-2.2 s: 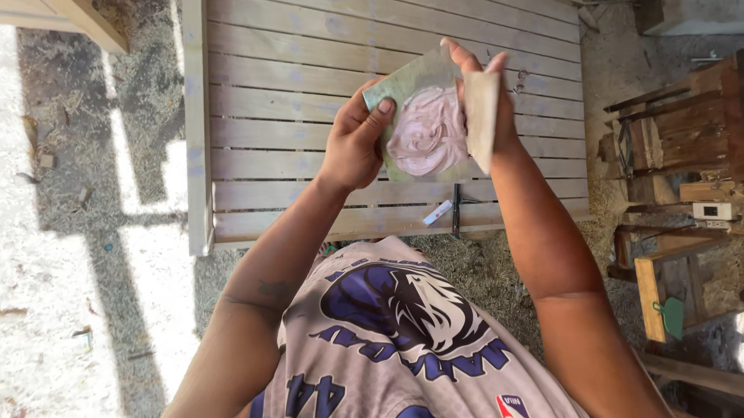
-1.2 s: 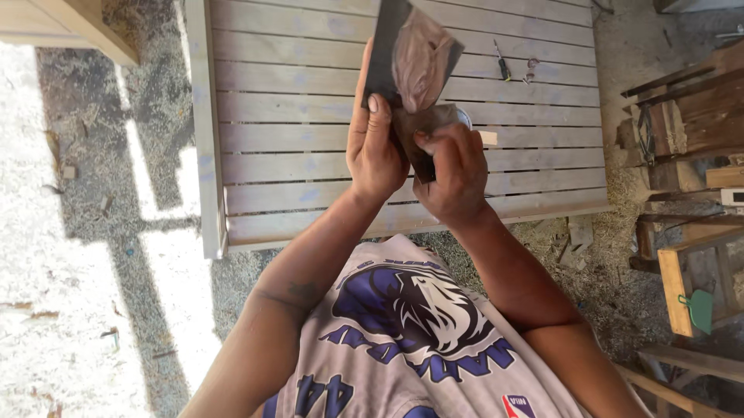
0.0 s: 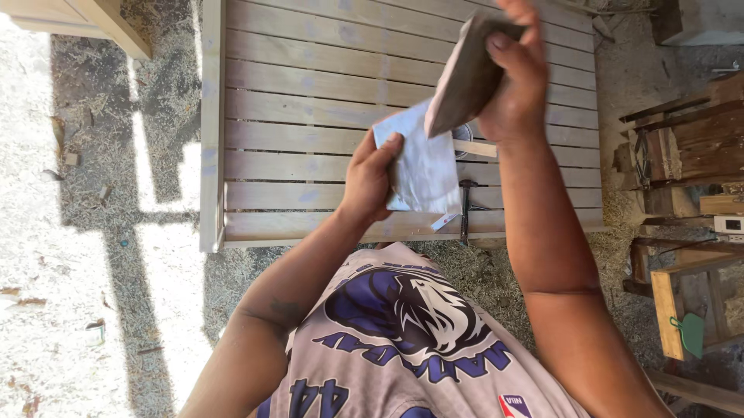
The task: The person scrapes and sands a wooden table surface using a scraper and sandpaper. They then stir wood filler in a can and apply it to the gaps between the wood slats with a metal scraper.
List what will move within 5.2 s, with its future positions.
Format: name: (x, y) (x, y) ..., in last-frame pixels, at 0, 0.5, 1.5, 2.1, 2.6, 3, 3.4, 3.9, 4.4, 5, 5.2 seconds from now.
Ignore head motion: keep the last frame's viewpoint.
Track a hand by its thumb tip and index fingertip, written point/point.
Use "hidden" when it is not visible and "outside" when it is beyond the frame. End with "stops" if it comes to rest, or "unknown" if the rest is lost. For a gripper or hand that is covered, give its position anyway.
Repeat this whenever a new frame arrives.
wide flat metal scraper: (420, 159) (407, 135) (427, 182) (312, 223) (270, 251) (163, 211) (164, 240) (168, 238) (169, 239) (167, 233) (171, 232)
thin metal scraper blade: (467, 74) (471, 111) (477, 160) (410, 263) (311, 291) (252, 246) (231, 230) (233, 240) (226, 231) (230, 228) (222, 234)
left hand: (393, 135)/(402, 116) (381, 118)/(390, 96) (406, 159)/(411, 142) (292, 222)/(302, 212) (250, 251)/(263, 243) (142, 212)/(160, 199) (144, 238)/(157, 228) (150, 235)/(163, 225) (150, 236)/(165, 227) (147, 230)/(162, 222) (150, 229)/(167, 222)
right hand: (508, 44)/(499, 2) (439, 101)/(442, 65) (498, 117)/(439, 106) (398, 258)/(397, 252) (315, 302)/(297, 294) (248, 243)/(251, 230) (228, 229)/(232, 220) (233, 235)/(238, 228) (224, 237)/(223, 232) (225, 236)/(225, 233) (219, 240)/(218, 229)

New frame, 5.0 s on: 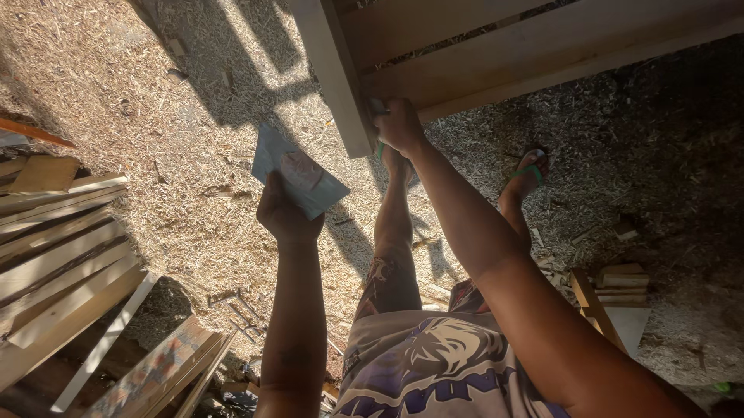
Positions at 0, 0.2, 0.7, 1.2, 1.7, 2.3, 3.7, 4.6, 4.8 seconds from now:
wide flat metal scraper: (296, 170) (299, 168) (290, 172) (324, 164) (317, 135) (250, 56) (282, 139) (298, 151) (306, 157)
thin metal scraper blade: (378, 110) (371, 132) (373, 116) (413, 151) (410, 157) (376, 77) (365, 38) (376, 125) (385, 136)
left hand: (268, 178)/(282, 153) (271, 176)/(287, 153) (263, 182)/(277, 156) (305, 175)/(303, 158) (295, 150)/(296, 125) (219, 74)/(223, 52) (251, 151)/(254, 131) (272, 165)/(271, 145) (282, 171)/(280, 152)
right hand: (375, 127)/(373, 119) (370, 144)/(362, 125) (377, 130)/(369, 113) (422, 164)/(415, 135) (441, 158)/(412, 144) (396, 78)/(371, 71) (370, 43)/(355, 36) (369, 125)/(362, 118) (382, 134)/(373, 133)

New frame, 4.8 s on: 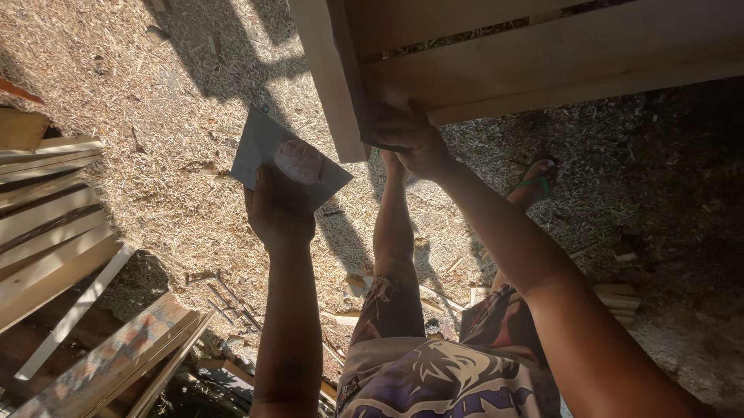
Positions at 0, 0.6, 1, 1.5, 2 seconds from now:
wide flat metal scraper: (289, 160) (270, 179) (272, 184) (283, 178) (285, 174)
thin metal scraper blade: (386, 140) (375, 117) (367, 99) (380, 112) (396, 130)
left hand: (258, 177)/(258, 151) (238, 198)/(241, 171) (242, 202)/(247, 178) (251, 197)/(256, 172) (257, 196)/(262, 175)
right hand: (383, 138)/(372, 137) (343, 39)/(340, 37) (369, 135)/(352, 126) (379, 120)/(369, 101) (401, 131)/(386, 116)

